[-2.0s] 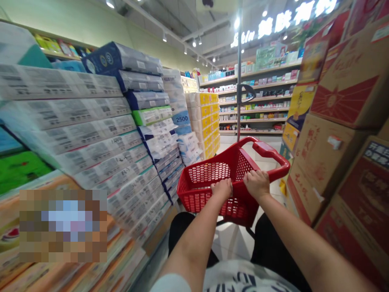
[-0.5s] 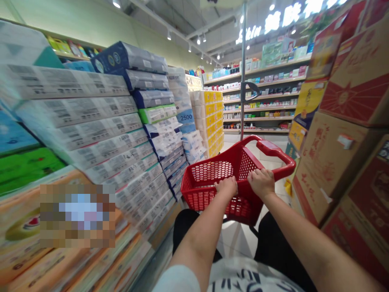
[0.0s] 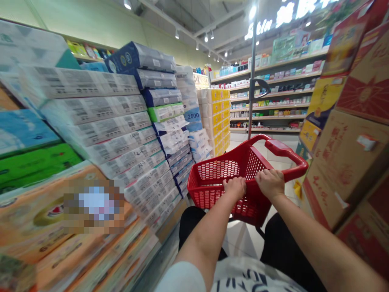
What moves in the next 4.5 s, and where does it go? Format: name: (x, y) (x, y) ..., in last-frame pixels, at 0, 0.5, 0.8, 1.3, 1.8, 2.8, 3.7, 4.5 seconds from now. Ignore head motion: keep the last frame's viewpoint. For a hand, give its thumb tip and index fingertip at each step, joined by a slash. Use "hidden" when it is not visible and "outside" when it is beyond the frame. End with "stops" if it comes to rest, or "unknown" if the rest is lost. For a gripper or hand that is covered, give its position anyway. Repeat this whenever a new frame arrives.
left hand: (242, 179)/(242, 182) (240, 178)/(239, 183) (242, 177)/(241, 183) (240, 178)/(240, 183) (243, 179)/(242, 183) (247, 178)/(247, 182) (243, 178)/(236, 181) (235, 179)/(234, 185)

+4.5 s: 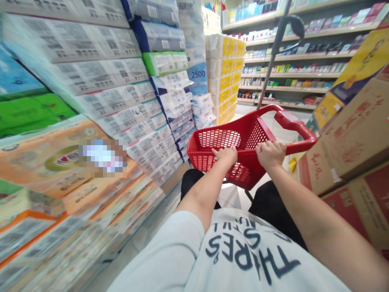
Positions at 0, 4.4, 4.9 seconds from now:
red shopping cart: (242, 146) (234, 146) (231, 147)
left hand: (236, 148)/(234, 153) (236, 165)/(234, 154) (238, 164)/(235, 151)

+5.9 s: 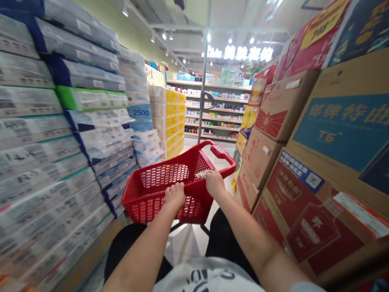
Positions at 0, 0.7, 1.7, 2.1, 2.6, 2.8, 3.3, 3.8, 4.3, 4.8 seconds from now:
small whitish cleaning cloth: (202, 174) (204, 178) (202, 181) (201, 182) (200, 182) (201, 182) (201, 182) (204, 181) stops
right hand: (208, 177)/(205, 179) (205, 182)/(205, 182) (206, 187)/(199, 183) (203, 185)/(200, 185) (205, 187)/(199, 183) (205, 186)/(199, 182) (207, 184)/(201, 180) (210, 183)/(203, 180) stops

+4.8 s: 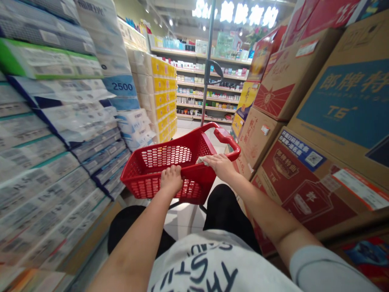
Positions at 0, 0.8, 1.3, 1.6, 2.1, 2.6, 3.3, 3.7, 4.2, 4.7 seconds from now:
red shopping cart: (179, 161) (179, 160) (178, 161) (177, 161) (179, 161) (179, 162) (184, 158) (181, 155) (181, 154) (184, 155)
small whitish cleaning cloth: (201, 161) (199, 160) (201, 160) (201, 160) (204, 159) (211, 153) (211, 154) (207, 153) (200, 158) (205, 159)
left hand: (181, 177)/(179, 170) (181, 176)/(179, 169) (182, 176)/(179, 169) (182, 176)/(179, 169) (182, 176)/(178, 170) (181, 176)/(177, 170) (199, 166)/(198, 163) (187, 164)/(191, 160) (190, 166)/(193, 164) (190, 162)/(191, 166)
right hand: (209, 164)/(201, 160) (207, 165)/(198, 160) (208, 165)/(199, 160) (211, 165)/(200, 159) (211, 164)/(201, 159) (221, 161)/(214, 156) (218, 163)/(212, 158) (214, 162)/(207, 155) (206, 170)/(199, 163) (208, 171)/(203, 168)

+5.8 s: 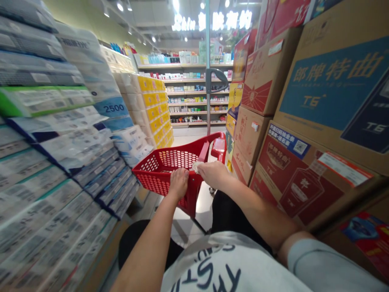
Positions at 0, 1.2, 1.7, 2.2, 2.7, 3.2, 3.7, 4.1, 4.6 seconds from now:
right hand: (200, 171)/(200, 173) (193, 173)/(198, 173) (194, 175)/(195, 177) (198, 175)/(197, 176) (202, 180)/(197, 177) (197, 179)/(196, 179) (193, 180)/(191, 177) (196, 180)/(195, 180) (194, 181)/(191, 176)

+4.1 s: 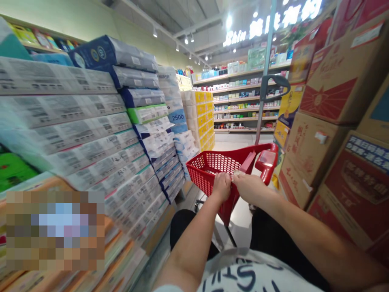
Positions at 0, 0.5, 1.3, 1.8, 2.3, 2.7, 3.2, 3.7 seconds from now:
small whitish cleaning cloth: (237, 174) (237, 176) (235, 177) (238, 176) (235, 179) (229, 172) hidden hidden
left hand: (227, 177)/(231, 182) (226, 175)/(229, 180) (223, 175)/(227, 180) (225, 175)/(228, 181) (222, 176)/(225, 183) (224, 175)/(226, 181) (233, 181)/(237, 187) (227, 182)/(232, 189)
right hand: (240, 184)/(238, 184) (238, 185)/(234, 179) (240, 186)/(236, 185) (242, 180)/(242, 184) (237, 181)/(232, 184) (229, 169)/(226, 168) unknown

